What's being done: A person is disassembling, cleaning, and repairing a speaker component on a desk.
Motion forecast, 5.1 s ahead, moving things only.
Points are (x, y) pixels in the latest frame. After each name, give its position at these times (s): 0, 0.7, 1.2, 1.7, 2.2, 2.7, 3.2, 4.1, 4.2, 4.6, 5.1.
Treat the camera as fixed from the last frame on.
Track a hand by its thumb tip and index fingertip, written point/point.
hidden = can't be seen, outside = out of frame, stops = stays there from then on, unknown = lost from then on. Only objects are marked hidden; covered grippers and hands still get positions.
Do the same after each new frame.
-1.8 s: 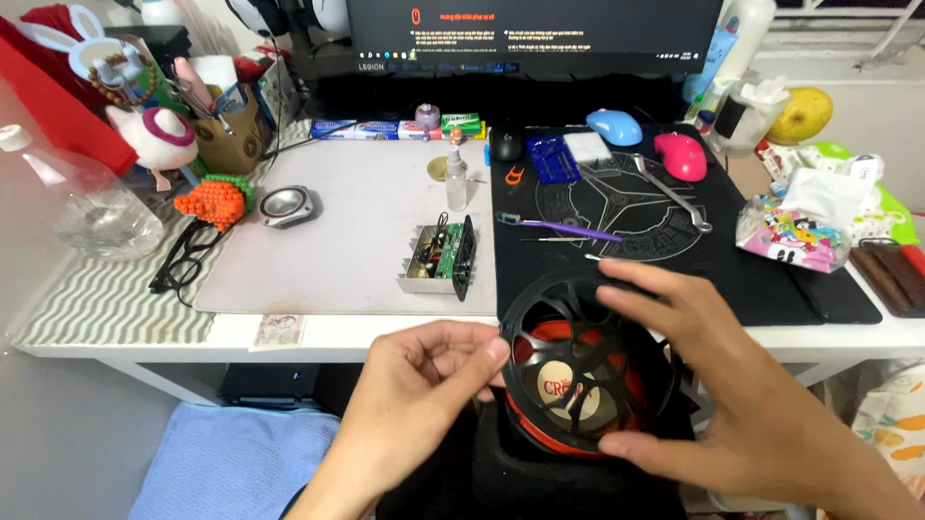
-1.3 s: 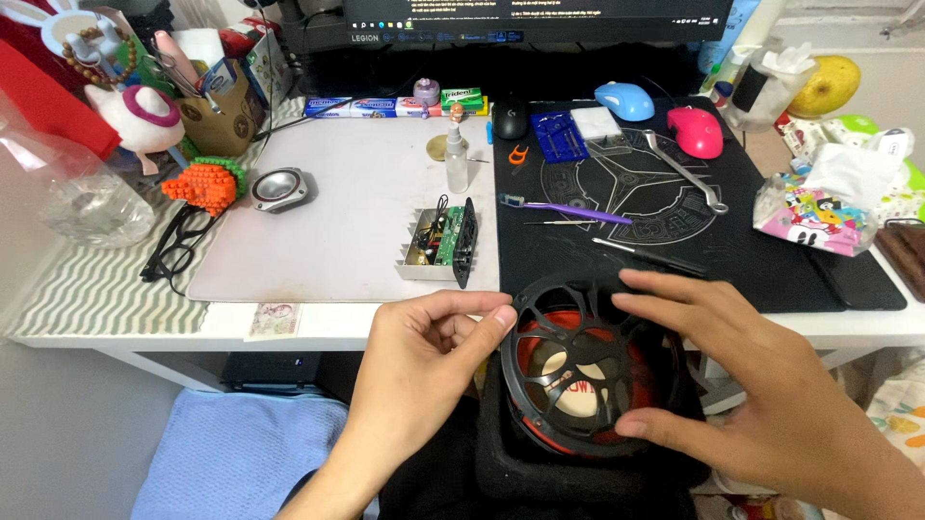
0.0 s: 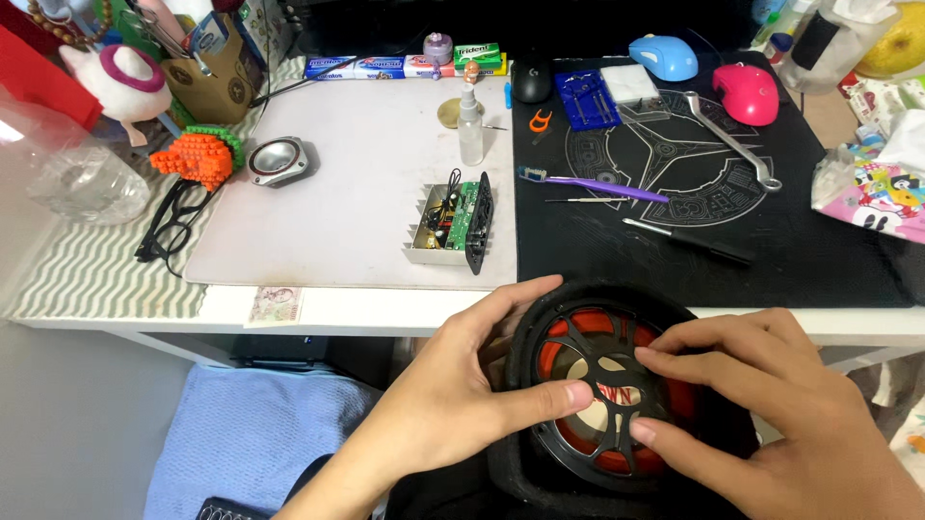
round black speaker grille: (607, 390) (609, 390) (618, 391) (637, 395) (632, 393) (626, 390) (610, 435) (612, 442) (619, 438) (496, 338) (502, 329)
black speaker box with red Crown woofer: (614, 402) (616, 403) (618, 405) (637, 406) (632, 408) (629, 400) (609, 440) (618, 452) (622, 447) (605, 415) (613, 389)
left hand: (583, 395)/(569, 281) (584, 391)/(565, 283) (581, 395)/(598, 334) (604, 409)/(640, 375) (614, 491)/(635, 373) (611, 481)/(631, 368) outside/(609, 423) outside/(621, 418) outside/(620, 410) (481, 398)/(481, 321) (462, 340)/(481, 292)
right hand: (642, 429)/(638, 362) (638, 428)/(638, 359) (770, 350)/(735, 336) (822, 368)/(789, 350) (737, 429)/(695, 391) (736, 429)/(713, 389) (718, 504)/(699, 457) (720, 497)/(703, 432) (719, 489)/(693, 398) (715, 456)/(694, 364) (709, 429)/(698, 368)

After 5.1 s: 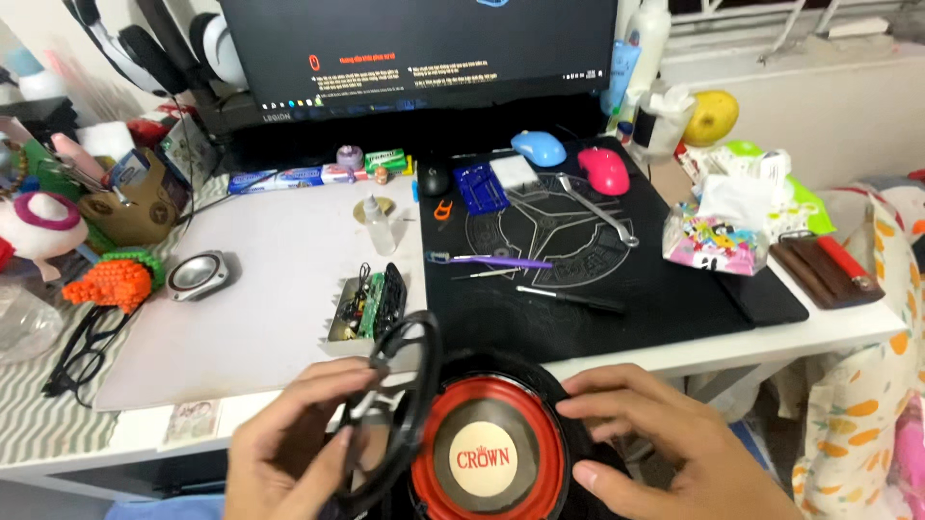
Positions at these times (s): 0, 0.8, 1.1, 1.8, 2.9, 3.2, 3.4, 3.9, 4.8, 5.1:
round black speaker grille: (390, 412) (451, 418) (437, 424) (279, 365) (238, 357) (239, 359) (241, 360) (246, 360) (256, 362) (260, 362)
black-handled screwdriver: (571, 299) (571, 299) (571, 299) (571, 299) (472, 335) (452, 341) (455, 341) (449, 345) (435, 348) (435, 339)
left hand: (353, 429)/(369, 381) (403, 434)/(425, 394) (397, 427)/(424, 392) (258, 387)/(256, 351) (236, 381)/(220, 345) (234, 381)/(222, 349) (236, 385)/(223, 348) (241, 387)/(235, 365) (253, 388)/(243, 358) (257, 385)/(248, 354)
right hand: (580, 472)/(560, 417) (576, 455)/(562, 426) (582, 456)/(560, 425) (590, 309)/(597, 283) (468, 341)/(470, 333) (442, 351)/(450, 345) (446, 346)/(456, 347) (431, 365)/(458, 349) (439, 371)/(437, 359) (397, 383)/(475, 352)

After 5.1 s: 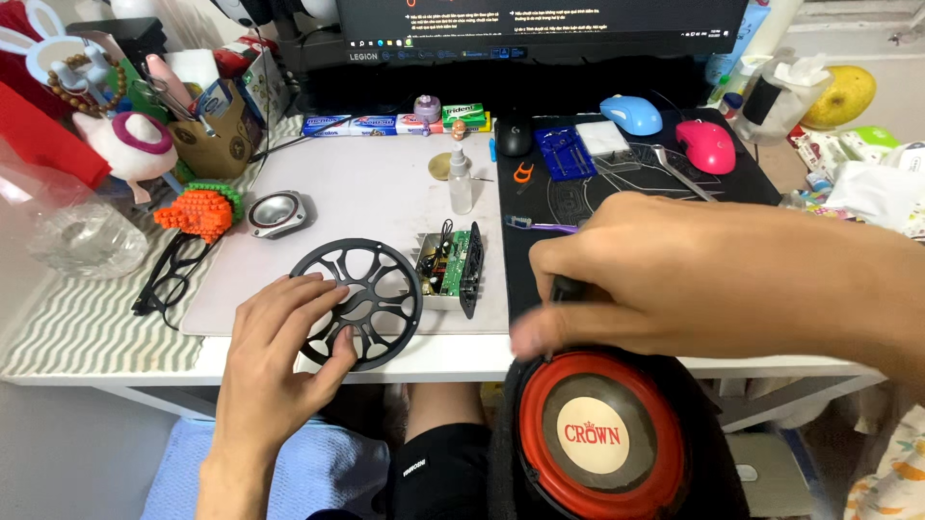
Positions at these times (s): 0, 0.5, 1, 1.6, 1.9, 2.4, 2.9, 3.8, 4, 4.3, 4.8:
round black speaker grille: (356, 303) (323, 309) (327, 311) (333, 309) (339, 307) (352, 305) stops
black-handled screwdriver: (561, 300) (562, 315) (551, 316) (553, 315) (551, 314) (551, 337) (558, 310) (563, 318) (562, 303) (560, 304) (569, 335)
left hand: (349, 326)/(345, 294) (316, 331)/(312, 291) (318, 332)/(314, 294) (324, 331)/(320, 295) (330, 325)/(330, 295) (340, 320)/(338, 290) (373, 310)/(378, 284) (530, 378)/(548, 330) (534, 375)/(563, 337) (532, 373)/(549, 337) (527, 369)/(612, 334)
right hand: (517, 342)/(599, 319) (561, 364)/(557, 323) (549, 340)/(543, 333) (579, 319)/(554, 329) (584, 302)/(548, 327) (535, 322)/(592, 315) (542, 361)/(546, 296) (598, 298)/(573, 323) (541, 354)/(581, 310) (545, 377)/(567, 305) (546, 320)/(577, 313)

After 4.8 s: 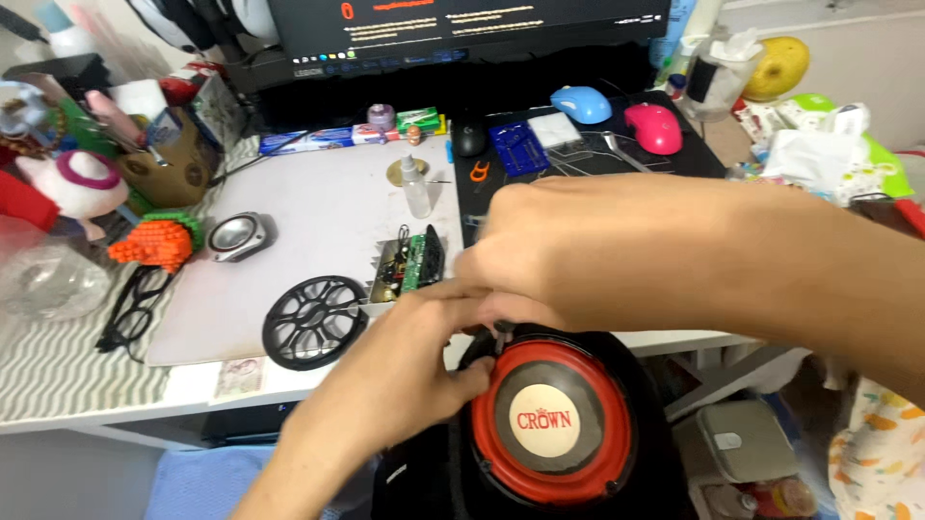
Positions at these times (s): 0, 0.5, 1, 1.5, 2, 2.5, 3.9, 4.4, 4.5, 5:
black-handled screwdriver: (503, 331) (513, 319) (640, 313) (623, 349) (616, 354) (615, 356) (608, 358) (613, 359) (616, 357) (628, 347)
black speaker box with red Crown woofer: (551, 422) (547, 425) (544, 420) (554, 421) (553, 418) (550, 419) (549, 418) (555, 422) (557, 424) (582, 440)
left hand: (476, 368)/(551, 325) (494, 373)/(494, 355) (502, 342)/(484, 343) (493, 361)/(489, 358) (483, 330)/(509, 338) (509, 334)/(506, 350) (501, 355)/(495, 348) (515, 340)/(480, 363) (512, 366)/(474, 374) (542, 338)/(562, 377)
right hand: (479, 319)/(512, 308) (496, 378)/(513, 314) (645, 318)/(657, 318) (589, 338)/(680, 306) (718, 293)/(699, 349) (706, 299)/(676, 353) (698, 296)/(657, 353) (641, 341)/(691, 366) (592, 381)/(646, 305) (619, 335)/(714, 311)

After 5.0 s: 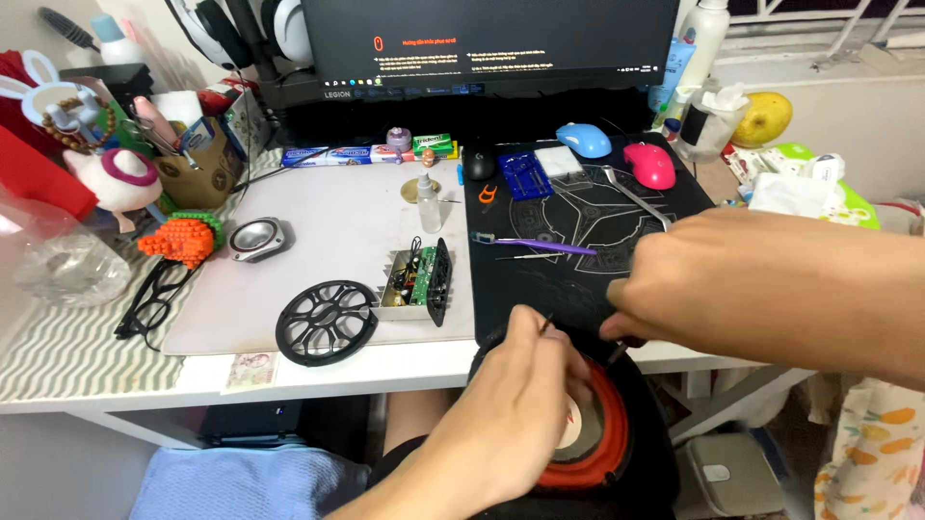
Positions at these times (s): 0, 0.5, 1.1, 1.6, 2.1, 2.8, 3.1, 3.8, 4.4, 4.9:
round black speaker grille: (327, 322) (327, 322) (327, 322) (327, 322) (327, 322) (327, 322) (327, 322) (332, 319) (277, 302) (277, 309)
black-handled screwdriver: (622, 347) (627, 354) (625, 353) (647, 327) (644, 397) (641, 472) (632, 472) (616, 470) (622, 478) (621, 478)
black speaker box with red Crown woofer: (578, 426) (593, 436) (598, 437) (553, 426) stops
left hand: (547, 331)/(563, 368) (614, 385)/(584, 338) (616, 381)/(587, 326) (620, 359)/(598, 322) (495, 319)/(465, 320) (255, 401)/(257, 386) (269, 364)/(262, 360) (341, 333)/(312, 328) (259, 309)/(248, 350) (254, 309)/(245, 358)
right hand: (614, 337)/(697, 317) (686, 301)/(643, 362) (684, 320)/(648, 346) (689, 317)/(690, 326) (652, 460)/(682, 465) (671, 498)/(675, 456) (652, 471)/(696, 462) (657, 450)/(661, 478) (766, 483)/(736, 511) (683, 488)/(755, 513)

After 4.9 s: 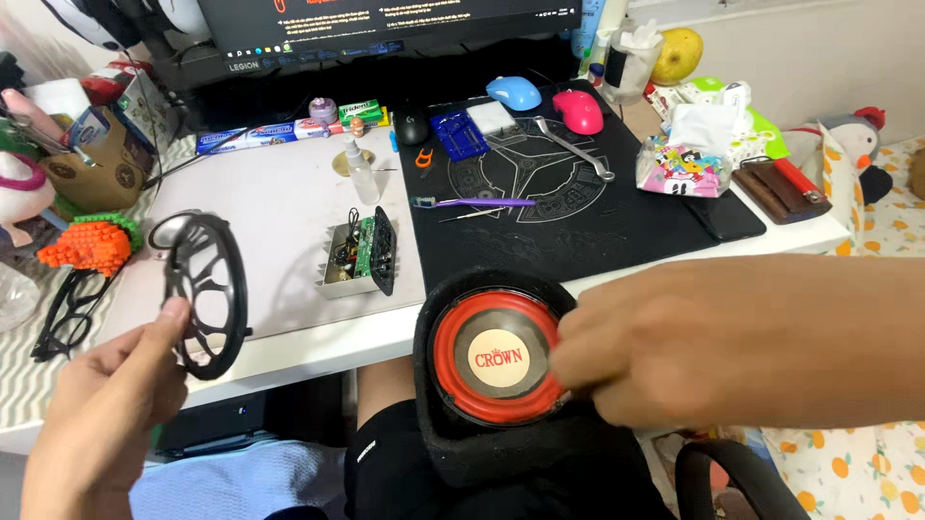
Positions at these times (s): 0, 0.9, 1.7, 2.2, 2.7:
round black speaker grille: (205, 296) (255, 292) (265, 295) (269, 295) (272, 298)
black-handled screwdriver: (567, 396) (572, 389) (571, 388) (574, 389) (585, 381)
left hand: (179, 300)/(177, 353) (228, 299)/(217, 357) (239, 301)/(230, 357) (242, 304)/(236, 355) (245, 305)/(237, 360)
right hand: (622, 393)/(683, 401) (593, 400)/(690, 365) (620, 412)/(573, 379) (595, 391)/(658, 356) (637, 372)/(627, 371)

